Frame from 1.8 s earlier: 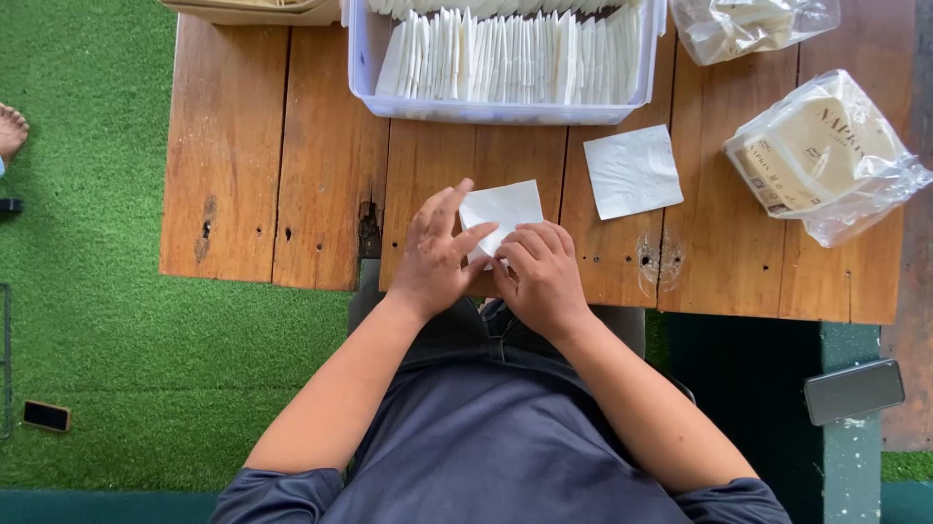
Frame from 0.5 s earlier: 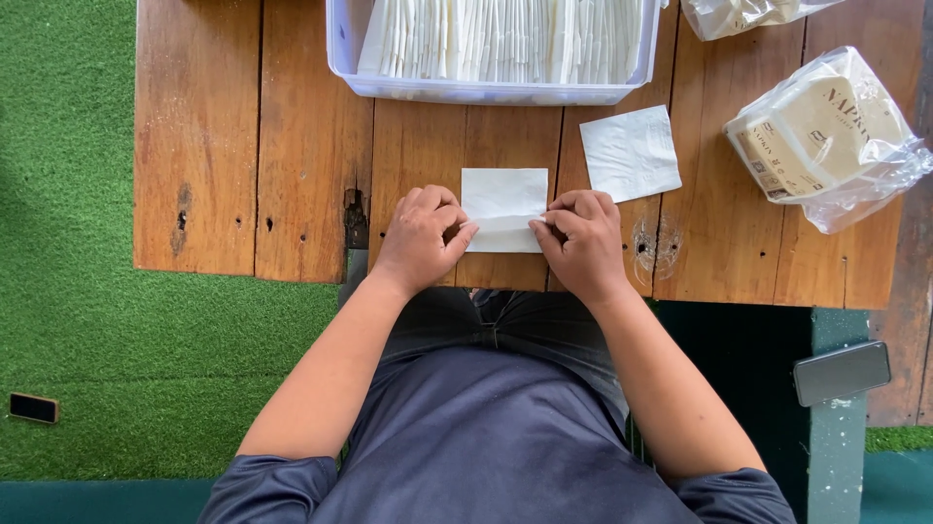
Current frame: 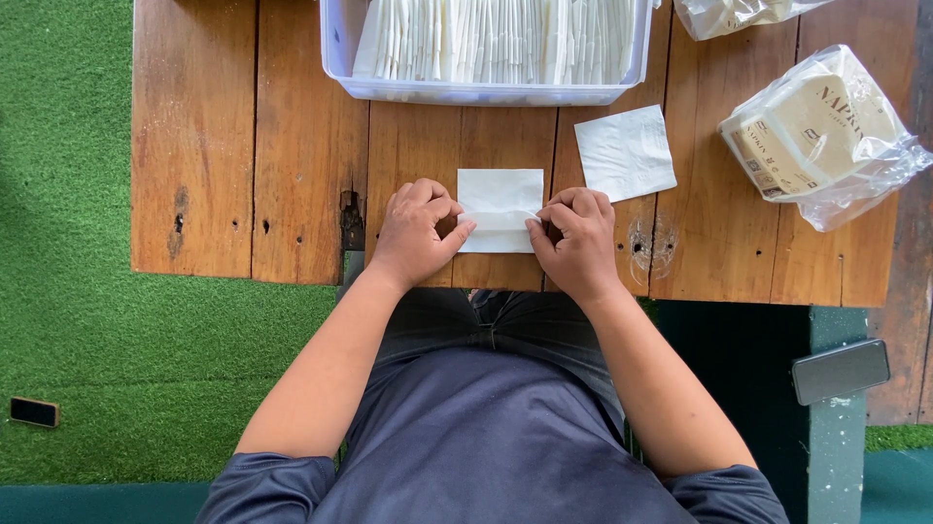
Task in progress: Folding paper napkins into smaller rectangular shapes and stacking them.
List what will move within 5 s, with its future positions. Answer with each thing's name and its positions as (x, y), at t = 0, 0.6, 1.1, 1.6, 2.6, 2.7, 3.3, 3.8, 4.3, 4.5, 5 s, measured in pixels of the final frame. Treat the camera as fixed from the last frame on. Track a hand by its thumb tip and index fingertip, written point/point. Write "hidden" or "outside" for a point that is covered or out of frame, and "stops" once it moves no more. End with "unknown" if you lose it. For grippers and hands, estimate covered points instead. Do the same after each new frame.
left hand: (470, 226)/(458, 222) (471, 219)/(454, 226) (469, 217)/(455, 223) (470, 225)/(467, 207) (482, 245)/(485, 219) (482, 245)/(487, 219) (491, 255)/(494, 222) (507, 290)/(504, 228) (504, 285)/(502, 226) (502, 288)/(494, 226) (488, 281)/(471, 219)
right hand: (534, 221)/(541, 222) (536, 223)/(544, 225) (534, 222)/(546, 219) (533, 223)/(535, 200) (527, 228)/(527, 207) (526, 230)/(520, 210) (521, 237)/(515, 219) (513, 254)/(513, 212) (493, 275)/(503, 218) (502, 276)/(517, 221) (530, 219)/(548, 204)

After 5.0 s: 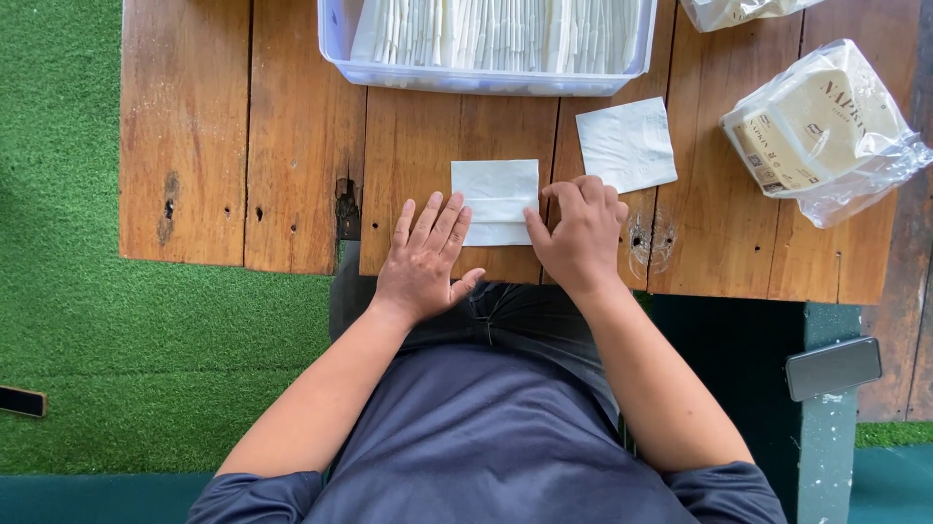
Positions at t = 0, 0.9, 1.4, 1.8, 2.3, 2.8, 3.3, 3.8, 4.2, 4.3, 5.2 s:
white paper napkin: (494, 202) (518, 158) (509, 217) (515, 217) (516, 210) stops
left hand: (486, 274)/(470, 210) (476, 262)/(450, 195) (472, 256)/(490, 223) (489, 256)/(499, 241) (490, 233)/(477, 233) (486, 220)/(466, 228) (487, 219)/(466, 226) (487, 217)/(464, 226) (486, 219)/(463, 229) (483, 219)/(460, 228) (488, 236)/(486, 210)
right hand: (529, 212)/(547, 197) (546, 181)/(566, 130) (513, 250)/(509, 248) (523, 248)/(516, 223) (532, 231)/(539, 234) (535, 215)/(546, 220) (533, 212)/(548, 217) (535, 212)/(548, 217) (530, 213)/(548, 214) (530, 212)/(548, 211) (525, 218)/(530, 204)

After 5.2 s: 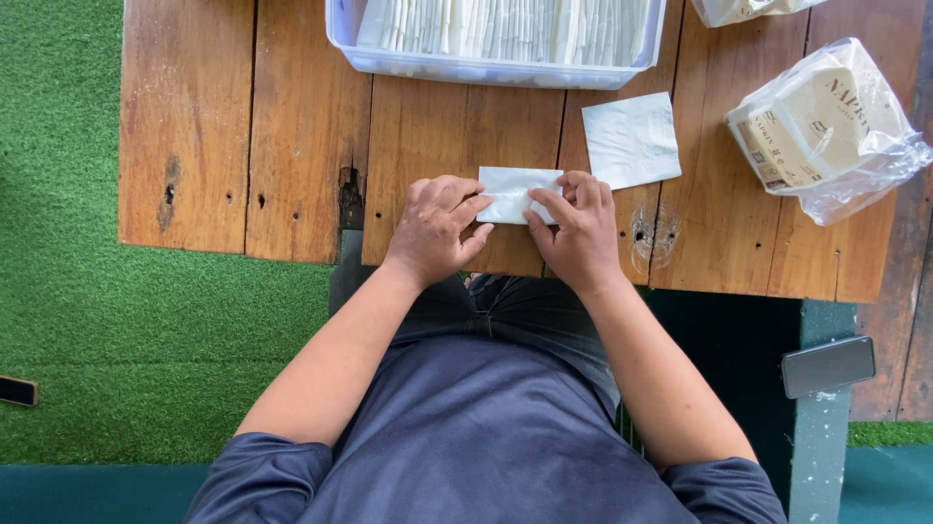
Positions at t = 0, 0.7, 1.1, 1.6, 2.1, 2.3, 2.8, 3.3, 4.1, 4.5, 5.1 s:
white paper napkin: (519, 196) (519, 193) (519, 181) (522, 176) (524, 175) (526, 175) (522, 176) (510, 175) (492, 213) (506, 226) (512, 223)
left hand: (491, 228)/(489, 202) (485, 216)/(487, 197) (488, 191)/(477, 189) (488, 186)/(471, 189) (508, 206)/(513, 159) (523, 237)/(522, 168) (509, 236)/(513, 163) (501, 217)/(479, 153) (496, 193)/(498, 189) (486, 170)/(492, 156) (519, 216)/(513, 200)
right hand: (529, 211)/(533, 196) (524, 225)/(533, 194) (543, 192)/(544, 191) (545, 177)/(567, 186) (541, 179)/(567, 187) (543, 181)/(570, 182) (498, 224)/(530, 159) (520, 194)/(535, 155) (498, 226)/(488, 244) (504, 242)/(492, 256) (515, 240)/(501, 246)

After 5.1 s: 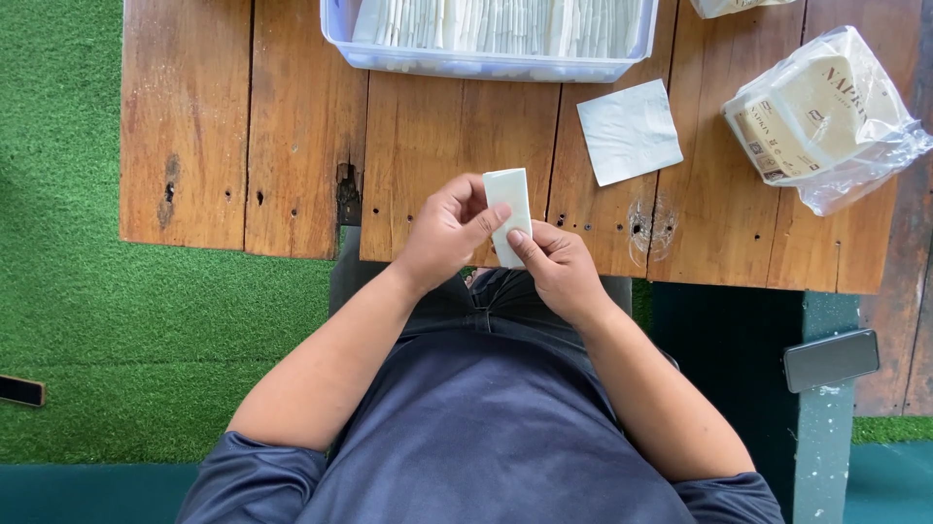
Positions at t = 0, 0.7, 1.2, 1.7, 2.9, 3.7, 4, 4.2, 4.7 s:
white paper napkin: (509, 217) (526, 219) (518, 238) (523, 251) (532, 228) (535, 240) stops
left hand: (515, 209)/(510, 193) (529, 244)/(523, 206) (499, 262)/(534, 221) (484, 270)/(536, 228) (526, 259)/(505, 244) (515, 250)/(512, 247) (515, 252)/(512, 252) stops
right hand: (513, 233)/(498, 240) (521, 241)/(547, 203) (523, 257)/(546, 228) (526, 280)/(530, 267) (527, 251)/(577, 182) (544, 238)/(565, 196) (539, 244)/(555, 201) (554, 234)/(555, 202) (559, 233)/(552, 206)

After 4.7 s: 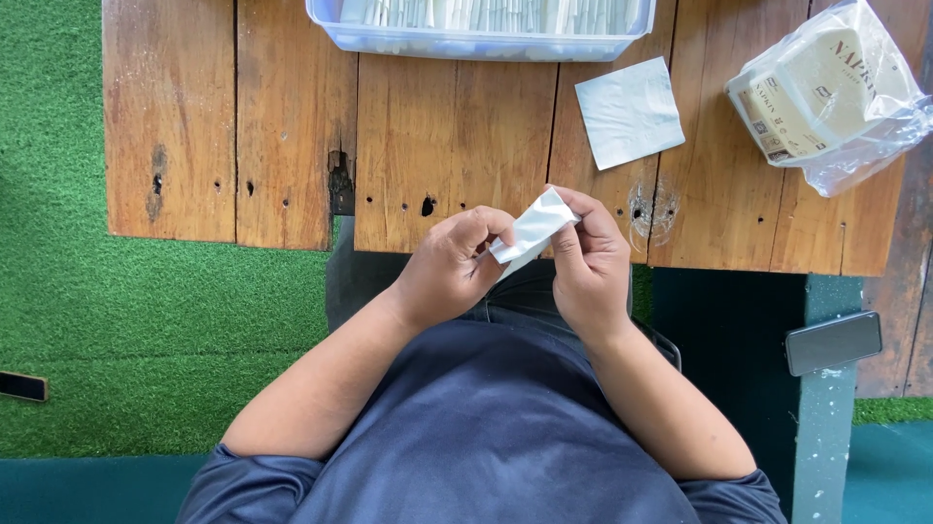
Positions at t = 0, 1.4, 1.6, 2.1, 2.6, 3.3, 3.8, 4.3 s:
white paper napkin: (531, 231) (535, 236) (534, 239) (525, 231) (530, 216) (525, 218) (510, 219) (498, 230)
left hand: (512, 245)/(511, 244) (519, 251)/(510, 257) (518, 252)/(514, 257) (507, 236)/(502, 231) (502, 234)/(502, 230) (502, 244)/(511, 231) (513, 236)/(487, 191) (525, 243)/(514, 201)
right hand: (556, 219)/(549, 192) (555, 214)/(596, 189) (546, 217)/(552, 189) (550, 219)/(534, 194) (548, 229)/(559, 224) (542, 237)/(533, 239) (543, 243)/(544, 236) (524, 242)/(528, 245)

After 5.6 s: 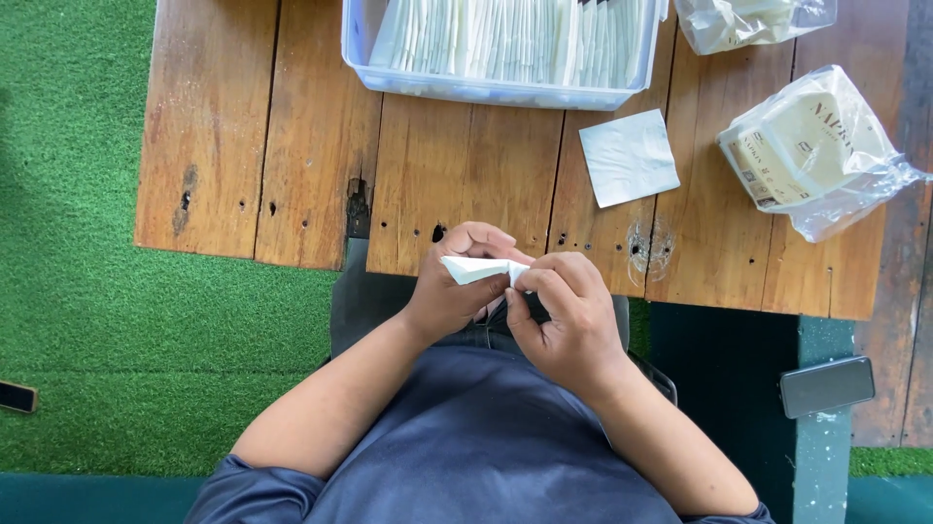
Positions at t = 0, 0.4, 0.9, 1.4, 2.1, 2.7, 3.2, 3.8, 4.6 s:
white paper napkin: (490, 271) (498, 273) (506, 272) (518, 280) (522, 293) (515, 302) (500, 314) (511, 232) (377, 1)
left hand: (521, 276)/(513, 245) (522, 274)/(508, 246) (517, 271)/(507, 271) (516, 276)/(510, 264) (515, 287)/(505, 283) (517, 297)/(486, 296) (509, 314)/(479, 309) (498, 244)/(493, 238) (353, 29)/(354, 15)
right hand: (513, 286)/(518, 289) (556, 269)/(544, 267) (511, 287)/(514, 265) (517, 283)/(516, 273) (519, 288)/(518, 284) (516, 301)/(517, 304) (502, 325)/(507, 333) (541, 255)/(524, 249) (560, 231)/(567, 225)

